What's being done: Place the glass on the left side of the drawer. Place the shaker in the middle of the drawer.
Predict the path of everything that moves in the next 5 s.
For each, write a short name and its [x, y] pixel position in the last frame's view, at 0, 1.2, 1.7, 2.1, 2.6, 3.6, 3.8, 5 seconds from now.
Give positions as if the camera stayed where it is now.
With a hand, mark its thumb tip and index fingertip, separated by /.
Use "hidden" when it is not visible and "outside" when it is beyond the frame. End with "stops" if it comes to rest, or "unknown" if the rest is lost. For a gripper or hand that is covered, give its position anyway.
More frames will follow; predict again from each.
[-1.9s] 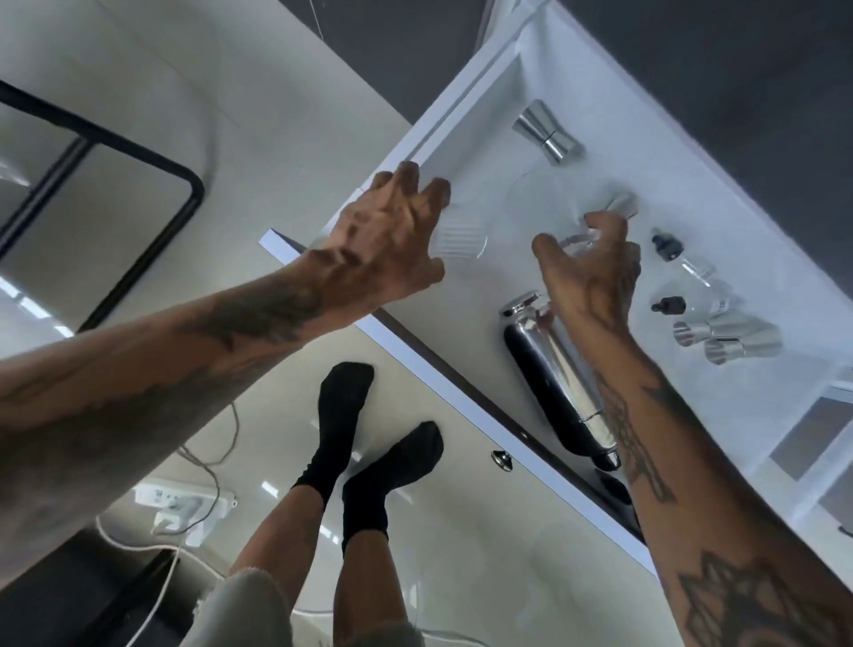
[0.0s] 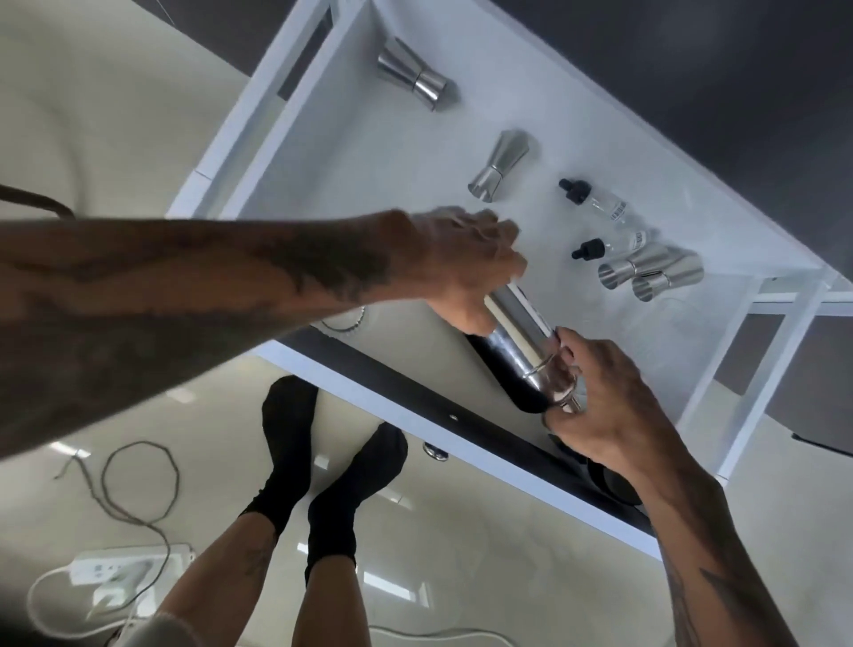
ribbed clear glass: hidden [568, 316] [409, 219] [330, 211] [332, 217] [326, 210] stops
ribbed clear glass: hidden hidden [658, 340] [658, 340] [571, 308] [398, 244] [383, 256] [395, 254]
steel cocktail shaker: [520, 340] [502, 390] [464, 356] [479, 342] [463, 363] [507, 366] stops
left hand: [489, 317]/[509, 269] [472, 335]/[501, 267] [387, 268]/[440, 181] [326, 251]/[358, 188] [340, 240]/[357, 184] [339, 237]/[347, 172] [338, 234]/[348, 159] [273, 561]/[318, 410]
right hand: [538, 407]/[547, 340] [535, 342]/[579, 304] [369, 237]/[416, 194] [505, 346]/[509, 343] [531, 339]/[545, 329] [387, 262]/[408, 210] [369, 278]/[384, 208] [530, 509]/[543, 450]

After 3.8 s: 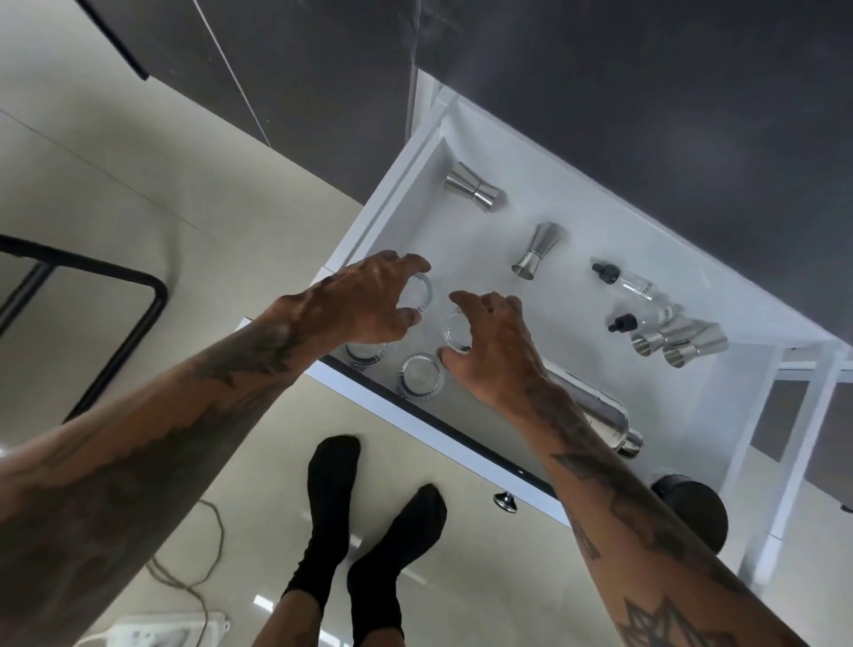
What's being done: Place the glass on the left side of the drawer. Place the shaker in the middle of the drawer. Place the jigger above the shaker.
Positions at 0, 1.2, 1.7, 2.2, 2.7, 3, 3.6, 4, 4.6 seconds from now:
steel cocktail shaker: [573, 404] [573, 404] [573, 404] [573, 404] [573, 404] [573, 404] [644, 322] [632, 384] [621, 462]
white drawer with dark front: [546, 347] [546, 347] [546, 347] [564, 364] [562, 352] stops
left hand: [422, 311]/[430, 253] [435, 567]/[453, 450] [447, 623]/[484, 468] [432, 529]/[465, 415] [399, 372]/[425, 298] [413, 375]/[434, 307] [601, 319]/[642, 271] [558, 405]/[593, 353] [562, 444]/[578, 419]
right hand: [444, 346]/[455, 289] [618, 539]/[618, 493] outside outside/[783, 623] [659, 475]/[665, 446] [649, 465]/[659, 435] [701, 457]/[704, 437] [627, 403]/[653, 356] [683, 370]/[677, 373]

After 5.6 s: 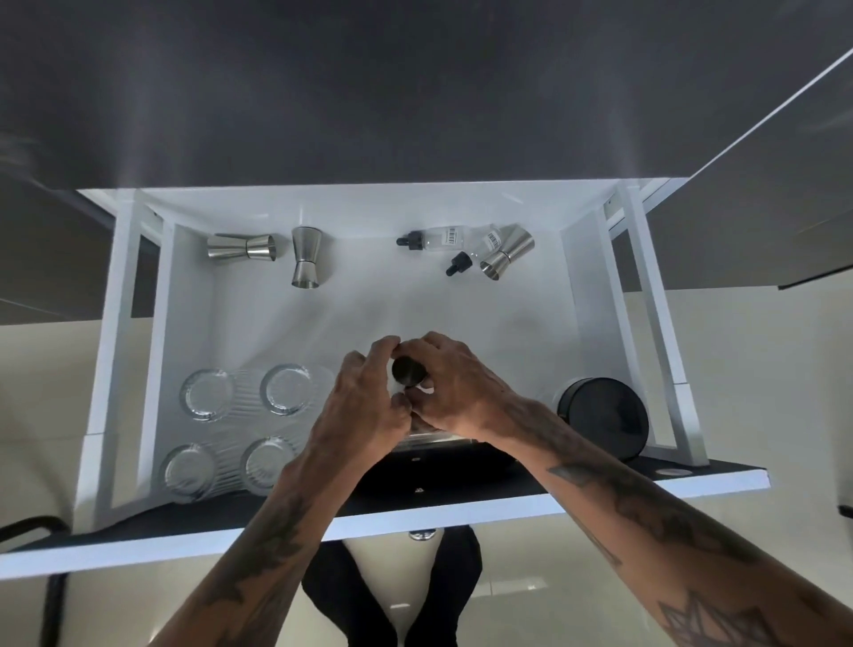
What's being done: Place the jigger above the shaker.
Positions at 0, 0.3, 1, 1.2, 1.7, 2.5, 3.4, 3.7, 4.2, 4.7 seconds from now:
steel jigger: [408, 372] [398, 378] [397, 384] [394, 383] [377, 385] stops
steel jigger: [508, 252] [508, 252] [506, 254] [519, 265] [412, 382] stops
steel jigger: [307, 256] [307, 256] [307, 256] [307, 256] [307, 256] [300, 266] [449, 381] stops
steel jigger: [241, 247] [241, 247] [241, 247] [241, 247] [241, 247] [241, 247] [241, 247] [227, 247] [360, 264] [484, 377]
left hand: [399, 394]/[396, 330] [403, 400]/[403, 332] [410, 389]/[404, 352] [407, 387]/[401, 353] [388, 388]/[380, 352] [379, 380]/[373, 356] [382, 387]/[379, 361] [355, 386]/[354, 364] [374, 383]/[375, 358] [382, 390]/[379, 357]
right hand: [405, 389]/[389, 356] [410, 407]/[387, 353] [507, 243]/[530, 254] [505, 252]/[524, 241] [421, 395]/[402, 362] [300, 255]/[310, 255] [414, 335]/[400, 293] [242, 277]/[222, 242] [357, 280]/[352, 239] [502, 398]/[468, 363]

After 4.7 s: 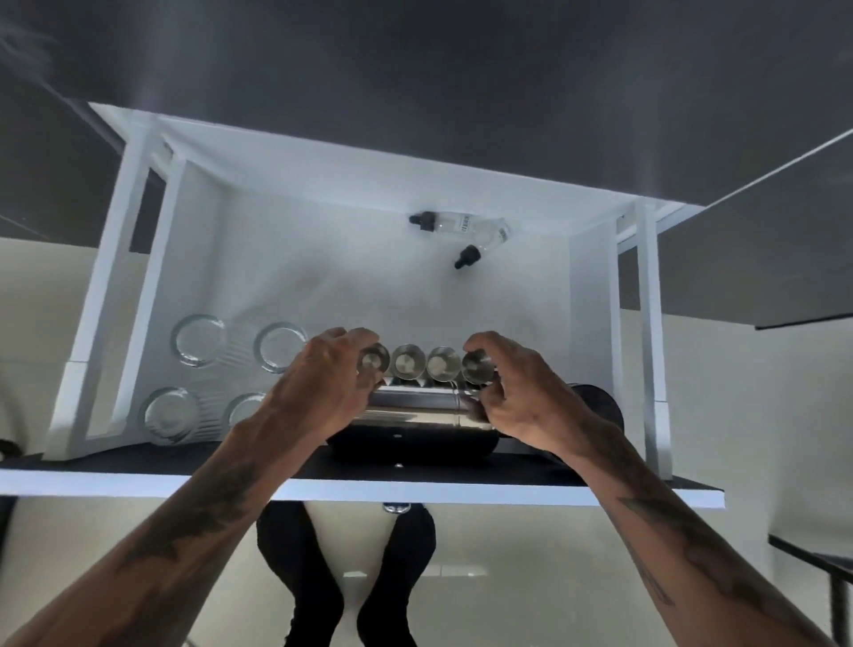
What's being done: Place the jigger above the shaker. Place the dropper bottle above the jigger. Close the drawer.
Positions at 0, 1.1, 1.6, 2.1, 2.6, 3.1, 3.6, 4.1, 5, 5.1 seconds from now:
clear dropper bottle with black cap: [443, 221] [451, 233] [396, 316] [404, 327] [390, 335] stops
clear dropper bottle with black cap: [482, 244] [481, 283] [436, 322] [427, 337] stops
white drawer with dark front: [380, 313] [380, 313] [380, 313] [380, 313] [380, 313] [380, 313] [380, 313] [380, 313] [402, 216] [402, 202]
left hand: [378, 364]/[379, 331] [434, 246]/[437, 226] [401, 322]/[418, 301] [418, 332]/[419, 308] [392, 347]/[400, 310] [365, 408]/[372, 377] [385, 485]/[379, 443] [381, 540]/[362, 475] [389, 390]/[381, 328] [398, 364]/[387, 292]
right hand: [491, 389]/[464, 350] [476, 298]/[474, 277] [441, 331]/[426, 312] [433, 344]/[424, 332] [435, 345]/[430, 316] [471, 399]/[475, 370] [416, 455]/[431, 409] [408, 517]/[433, 446] [410, 359]/[418, 313] [408, 341]/[424, 283]

